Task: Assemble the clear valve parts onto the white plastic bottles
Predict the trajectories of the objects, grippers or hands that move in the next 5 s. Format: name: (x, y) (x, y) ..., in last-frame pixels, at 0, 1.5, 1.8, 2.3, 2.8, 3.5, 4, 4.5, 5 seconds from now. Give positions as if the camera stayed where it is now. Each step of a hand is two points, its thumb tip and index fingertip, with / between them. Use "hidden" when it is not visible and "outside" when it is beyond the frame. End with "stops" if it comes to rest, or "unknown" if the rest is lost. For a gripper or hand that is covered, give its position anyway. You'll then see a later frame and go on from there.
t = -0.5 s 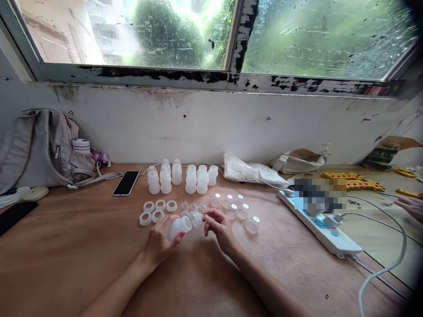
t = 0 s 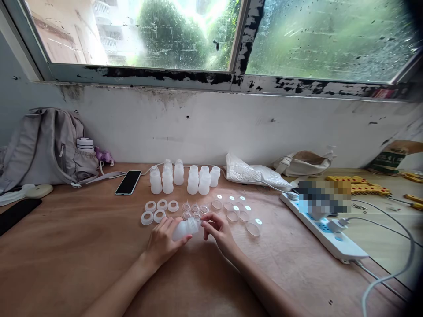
white plastic bottle: (184, 230) (186, 234) (186, 236) (188, 236) (190, 268) (189, 235) (190, 233) (185, 226) (187, 238)
collar with clear nipple valve: (196, 224) (197, 230) (197, 232) (199, 224) (206, 240) (197, 224) (203, 226) (199, 219) (204, 235)
clear plastic cap: (253, 229) (253, 229) (253, 229) (253, 229) (253, 229) (253, 229) (236, 220) (205, 217) (210, 234)
left hand: (189, 235)/(184, 221) (193, 243)/(186, 224) (194, 247)/(187, 225) (195, 244)/(192, 229) (194, 246)/(209, 274) (196, 243)/(190, 226) (193, 242)/(189, 222) (187, 236)/(185, 217) (191, 249)/(192, 226)
right hand: (203, 222)/(202, 221) (202, 222)/(210, 233) (201, 222)/(210, 237) (200, 229)/(196, 226) (206, 243)/(191, 224) (211, 217)/(209, 209) (244, 223)/(241, 217) (209, 211)/(212, 221) (213, 222)/(207, 231)

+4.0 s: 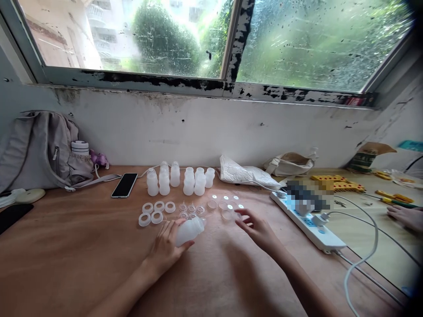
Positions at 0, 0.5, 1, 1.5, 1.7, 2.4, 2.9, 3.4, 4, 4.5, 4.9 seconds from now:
white plastic bottle: (188, 232) (183, 225) (185, 237) (188, 248) (189, 249) (191, 238) (188, 230) (189, 230) (176, 184) stops
collar with clear nipple valve: (200, 225) (196, 218) (201, 233) (206, 244) (207, 245) (205, 232) (188, 217) (190, 216) hidden hidden hidden
clear plastic cap: (231, 217) (201, 216) (206, 230) (211, 239) (213, 242) (211, 230) (190, 214) (193, 212) hidden hidden hidden
left hand: (190, 240)/(186, 221) (185, 234)/(182, 217) (189, 247)/(189, 225) (192, 259)/(193, 233) (192, 258)/(194, 234) (194, 247)/(191, 225) (192, 240)/(188, 222) (195, 215)/(192, 205) (185, 171)/(181, 169) (180, 170)/(176, 170) (179, 172)/(176, 169)
right hand: (238, 220)/(235, 214) (205, 210)/(208, 219) (209, 220)/(203, 229) unknown

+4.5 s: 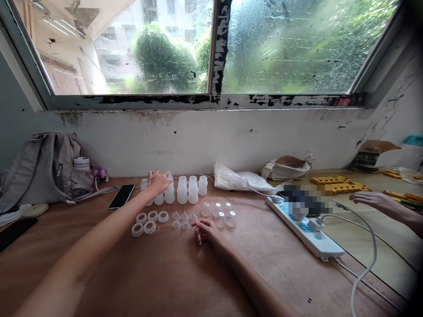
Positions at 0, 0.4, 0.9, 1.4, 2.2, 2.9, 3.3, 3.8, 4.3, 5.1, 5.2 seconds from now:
white plastic collar ring: (163, 216) (163, 216) (163, 216) (163, 216) (164, 223) (181, 239) (180, 234) (182, 240) (180, 245) (180, 250) (180, 251)
clear nipple valve: (193, 217) (193, 217) (193, 217) (193, 220) (194, 225) (187, 241) (183, 241) (183, 241) (180, 243) (178, 247) (178, 249)
left hand: (171, 180)/(168, 180) (171, 181)/(168, 179) (166, 193)/(167, 187) (164, 228)/(166, 218) (164, 231)/(164, 230) (177, 249)/(178, 233) (174, 241)/(178, 240) (178, 247)/(180, 241) (177, 245)/(179, 240) (177, 243)/(176, 246) (177, 244)/(176, 247)
right hand: (196, 220)/(193, 225) (196, 220)/(193, 226) (196, 221)/(196, 226) (192, 228)/(189, 218) (197, 226)/(195, 222) (188, 241)/(185, 240) (186, 238)/(185, 238) (184, 242)/(183, 237) (182, 243)/(179, 240) (179, 243)/(180, 245) (179, 244)/(180, 246)

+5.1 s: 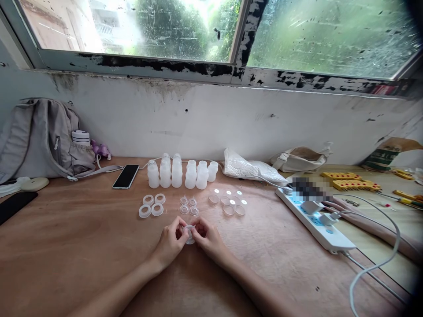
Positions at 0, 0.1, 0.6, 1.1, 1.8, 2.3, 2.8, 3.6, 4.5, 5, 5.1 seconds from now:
white plastic collar ring: (190, 234) (190, 235) (189, 227) (189, 227) (188, 226) (188, 227) (188, 227) (190, 232) (187, 233) (184, 224) (184, 225)
left hand: (189, 229)/(187, 231) (189, 229)/(187, 232) (188, 227)/(190, 223) (188, 231)/(190, 222) (189, 230)/(190, 223) (188, 230)/(190, 223) (189, 231)/(189, 225) (189, 227)/(189, 229) (187, 230)/(186, 229) (188, 230)/(187, 218) (190, 232)/(187, 219)
right hand: (191, 228)/(191, 230) (191, 229)/(191, 231) (192, 228)/(190, 222) (194, 230)/(191, 224) (192, 230)/(190, 225) (193, 229)/(190, 225) (192, 231)/(190, 225) (190, 228)/(191, 227) (196, 223)/(193, 218) (194, 224)/(193, 224) (194, 224)/(193, 225)

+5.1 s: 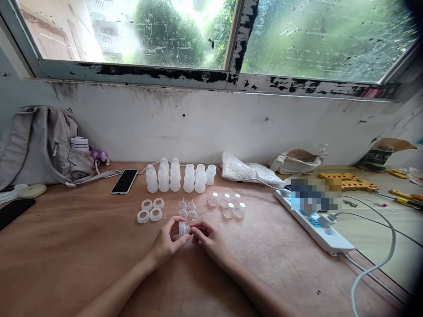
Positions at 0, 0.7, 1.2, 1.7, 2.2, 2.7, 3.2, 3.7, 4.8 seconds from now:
white plastic collar ring: (182, 229) (202, 219) (202, 215) (201, 214) (200, 215) (197, 218) (194, 220) (194, 220) (197, 224)
clear nipple valve: (188, 229) (206, 219) (207, 215) (206, 214) (205, 215) (203, 218) (200, 219) (200, 219) (202, 223)
white plastic bottle: (188, 182) (188, 182) (191, 183) (176, 213) (176, 229) (180, 225) (180, 226) (179, 226) (180, 230)
left hand: (188, 236)/(186, 224) (185, 202)/(185, 197) (193, 180)/(192, 180) (170, 203)/(165, 206) (178, 222)/(173, 217) (187, 235)/(183, 216) (179, 233)/(179, 218) (178, 234)/(180, 218) (182, 239)/(183, 221)
right hand: (192, 228)/(191, 229) (210, 208)/(210, 222) (211, 206)/(210, 218) (210, 208)/(210, 216) (209, 208)/(209, 216) (206, 211)/(207, 218) (204, 215)/(203, 216) (203, 217)/(201, 216) (204, 216)/(207, 226)

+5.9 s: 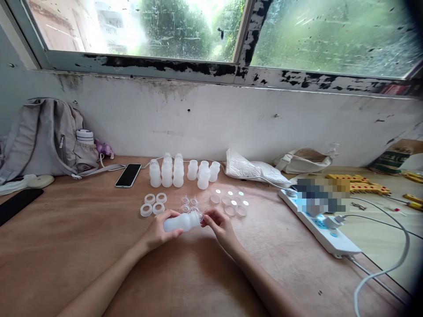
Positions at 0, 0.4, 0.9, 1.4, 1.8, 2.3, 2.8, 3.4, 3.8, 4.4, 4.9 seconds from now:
white plastic collar ring: (196, 217) (196, 221) (198, 220) (201, 223) (202, 224) (205, 231) (199, 227) (201, 225) (204, 228) (208, 229) (196, 212)
clear nipple valve: (201, 217) (202, 219) (203, 219) (206, 219) (208, 221) (207, 223) (206, 225) (207, 222) (209, 223) (213, 225) (200, 209)
white plastic bottle: (179, 224) (179, 226) (183, 228) (181, 236) (184, 235) (189, 231) (185, 230) (187, 230) (191, 230) (197, 247) (185, 222)
left hand: (181, 230)/(181, 218) (181, 235)/(183, 216) (186, 234)/(186, 221) (182, 218)/(192, 232) (188, 226)/(191, 233) (183, 233)/(191, 227) (185, 237)/(189, 220) (188, 237)/(190, 217) (186, 235)/(190, 219) (203, 252)/(204, 243) (188, 232)/(186, 214)
right hand: (205, 215)/(204, 217) (205, 216)/(210, 226) (199, 224)/(197, 213) (205, 233)/(200, 213) (204, 233)/(200, 215) (203, 213)/(206, 238) (200, 230)/(197, 222) (200, 222)/(199, 224) (199, 217)/(203, 227) (201, 224)/(200, 229) (216, 205)/(217, 198)

